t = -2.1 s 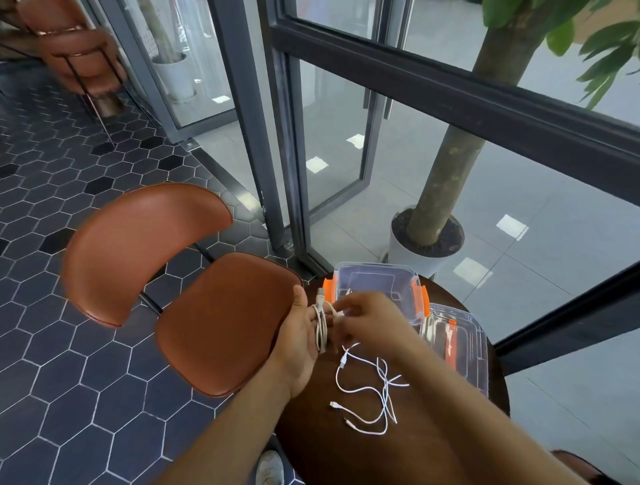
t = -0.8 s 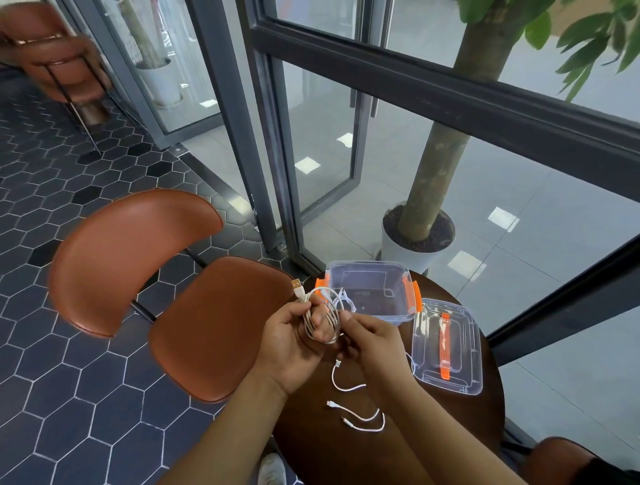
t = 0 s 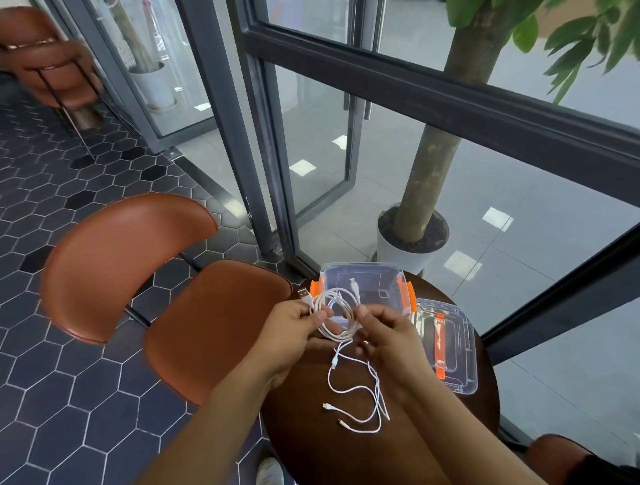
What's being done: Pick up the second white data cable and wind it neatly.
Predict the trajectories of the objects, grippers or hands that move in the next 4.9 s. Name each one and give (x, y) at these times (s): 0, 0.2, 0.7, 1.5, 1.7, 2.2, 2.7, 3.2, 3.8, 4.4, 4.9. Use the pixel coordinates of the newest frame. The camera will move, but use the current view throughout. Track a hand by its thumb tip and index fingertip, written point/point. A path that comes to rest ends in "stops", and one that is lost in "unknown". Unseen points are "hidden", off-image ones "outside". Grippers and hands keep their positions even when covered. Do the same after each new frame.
white data cable: (335, 313) (337, 311) (341, 325) (337, 336) (332, 311) (356, 327) (354, 340) (348, 341) (349, 329) (351, 321) (342, 324)
left hand: (323, 312)/(333, 317) (323, 312)/(335, 320) (331, 321)/(339, 332) (330, 330)/(336, 340) (321, 325)/(331, 333) (346, 327)/(350, 331) (341, 335)/(348, 347) (330, 333)/(325, 340) (327, 301)/(345, 307) (324, 302)/(344, 302) (341, 322)/(342, 298)
right hand: (356, 310)/(349, 315) (366, 308)/(359, 315) (356, 319)/(344, 315) (344, 313)/(346, 311) (377, 288)/(375, 292) (372, 302)/(365, 306) (354, 336)/(336, 329) (351, 325)/(353, 319) (358, 316)/(358, 312) (359, 306)/(364, 305) (355, 309)/(358, 309)

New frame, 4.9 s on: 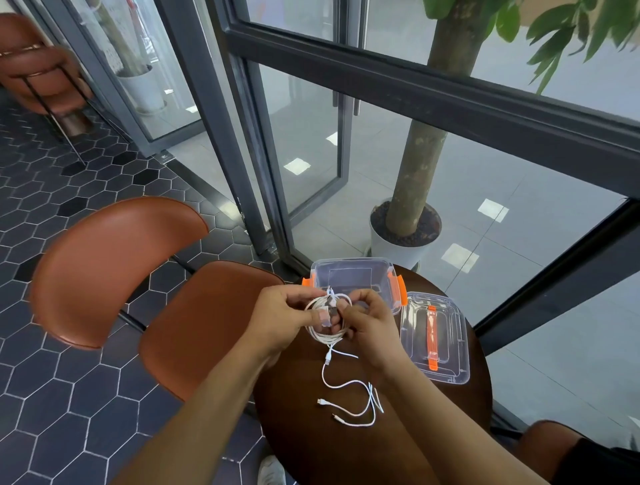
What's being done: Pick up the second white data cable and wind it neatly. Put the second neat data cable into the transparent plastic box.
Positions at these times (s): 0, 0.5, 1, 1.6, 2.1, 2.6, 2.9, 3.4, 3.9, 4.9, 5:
white data cable: (328, 319) (328, 313) (330, 315) (341, 326) (363, 322) (368, 301) (360, 287) (355, 295) (357, 305) stops
left hand: (327, 317)/(327, 293) (326, 307)/(322, 295) (315, 309)/(318, 296) (328, 317)/(330, 304) (351, 314)/(351, 304) (320, 304)/(327, 293) (324, 302)/(321, 279) (330, 297)/(318, 272) (330, 296)/(317, 272) (326, 324)/(317, 301) (322, 340)/(314, 319)
right hand: (341, 304)/(344, 303) (337, 297)/(340, 293) (349, 298)/(335, 301) (355, 317)/(345, 327) (381, 318)/(369, 317) (377, 298)/(376, 298) (367, 282)/(368, 285) (365, 286)/(364, 287) (368, 299)/(369, 295) (375, 305)/(373, 308) (376, 324)/(375, 327)

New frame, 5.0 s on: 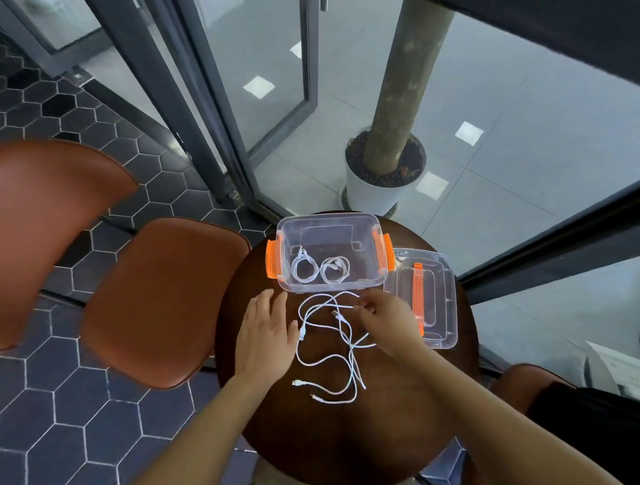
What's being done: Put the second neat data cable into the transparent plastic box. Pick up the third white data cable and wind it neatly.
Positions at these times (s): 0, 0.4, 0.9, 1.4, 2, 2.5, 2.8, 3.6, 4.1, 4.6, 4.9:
long white data cable: (347, 335) (342, 329) (348, 324) (351, 333) (337, 331) (337, 321) (309, 318) (316, 352) (295, 336) (266, 332) (269, 339)
left hand: (292, 325)/(281, 299) (307, 344)/(298, 330) (314, 358)/(306, 340) (358, 323)/(366, 326) (316, 350)/(322, 353) (314, 294)/(332, 310) (283, 275)/(301, 281) (258, 335)/(286, 368) (241, 345)/(283, 354) (219, 329)/(242, 343) (177, 312)/(194, 334)
right hand: (358, 304)/(356, 306) (340, 352)/(360, 359) (370, 349)/(375, 359) (366, 369)/(373, 367) (393, 359)/(385, 352) (335, 358)/(341, 359) (341, 372)/(335, 362) (323, 340)/(332, 347) (272, 327)/(276, 356) (249, 394)/(253, 373) (271, 395)/(279, 398)

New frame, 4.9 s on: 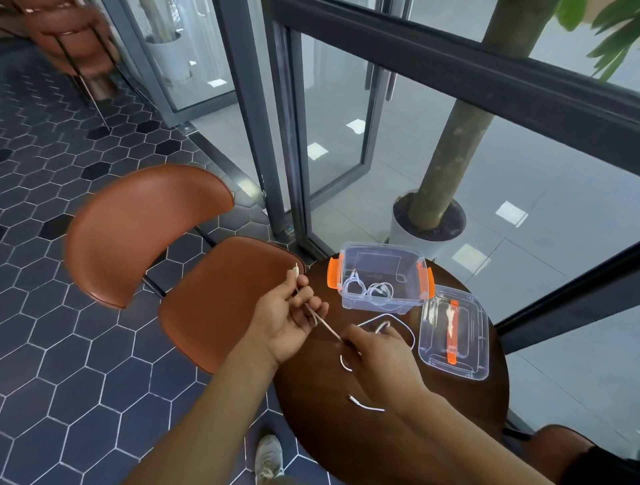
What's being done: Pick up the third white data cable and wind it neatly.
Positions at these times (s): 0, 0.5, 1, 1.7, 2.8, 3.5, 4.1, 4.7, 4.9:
long white data cable: (328, 328) (328, 326) (311, 304) (320, 296) (328, 303) (327, 303) (331, 304) (329, 314) (319, 300)
left hand: (293, 270)/(305, 282) (245, 246)/(255, 254) (306, 267)/(319, 289) (318, 278)/(337, 293) (303, 261)/(311, 275) (326, 276)/(328, 300) (333, 281)/(346, 305) (326, 283)/(349, 289) (307, 272)/(320, 283)
right hand: (344, 341)/(347, 349) (350, 332)/(347, 352) (334, 300)/(341, 310) (326, 288)/(322, 288) (341, 311)/(330, 305) (358, 282)/(364, 291) (353, 270)/(348, 276) (331, 300)/(332, 286) (327, 307)/(336, 307)

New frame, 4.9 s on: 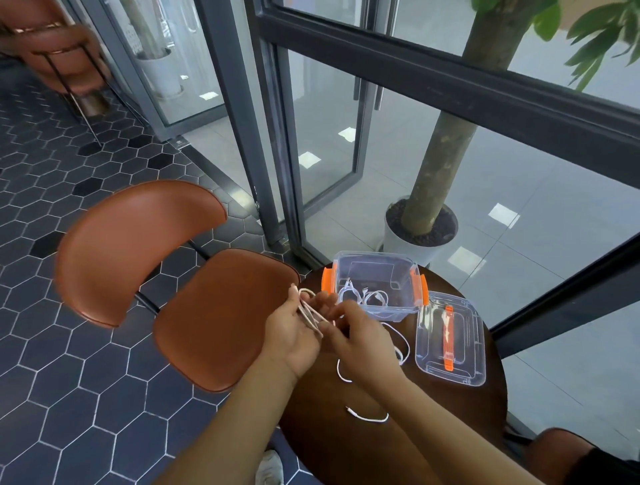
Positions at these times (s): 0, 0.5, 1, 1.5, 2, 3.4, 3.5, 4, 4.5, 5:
long white data cable: (312, 313) (314, 303) (315, 305) (335, 316) (345, 325) (350, 341) (347, 339) (346, 330) (343, 332) (340, 328)
left hand: (299, 285)/(312, 296) (289, 276)/(297, 289) (288, 279)/(298, 293) (316, 291)/(323, 311) (329, 319)/(341, 320) (331, 327)/(337, 343) (328, 324)/(335, 340) (327, 315)/(335, 331) (331, 310)/(339, 329) (333, 311)/(341, 327)
right hand: (320, 319)/(329, 319) (351, 336)/(346, 323) (369, 337)/(353, 322) (337, 310)/(328, 314) (357, 310)/(350, 310) (386, 340)/(374, 326) (389, 344)/(375, 335) (378, 341)/(365, 334) (353, 304)/(350, 268) (345, 324)/(338, 313)

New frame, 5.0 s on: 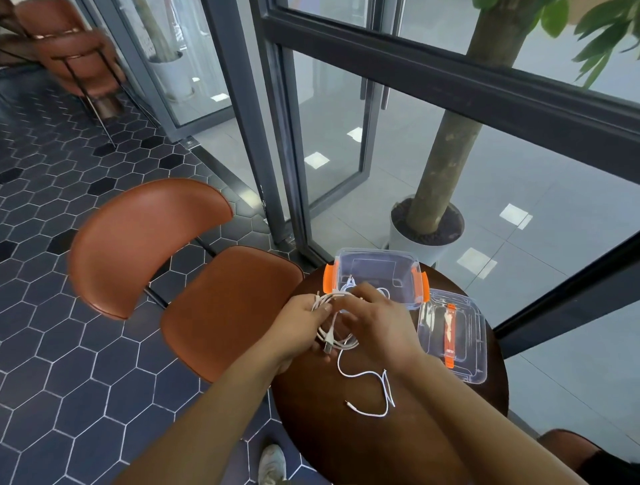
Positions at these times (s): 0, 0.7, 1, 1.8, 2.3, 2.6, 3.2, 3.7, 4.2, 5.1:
long white data cable: (336, 320) (343, 312) (342, 313) (342, 326) (343, 328) (344, 325) (349, 321) (353, 325) stops
left hand: (329, 304)/(337, 319) (323, 299)/(325, 311) (323, 297)/(328, 311) (332, 304)/(332, 320) (334, 307)/(331, 324) (328, 311)/(327, 325) (339, 307)/(337, 319) (341, 300)/(342, 313) (330, 308)/(333, 322) (344, 319)/(353, 324)
right hand: (342, 317)/(334, 306) (385, 280)/(379, 287) (368, 309)/(363, 310) (346, 307)/(334, 295) (340, 313)/(332, 291) (353, 285)/(353, 280) (391, 281)/(382, 280) (371, 321)/(361, 318) (348, 324)/(348, 296) (352, 310)/(344, 302)

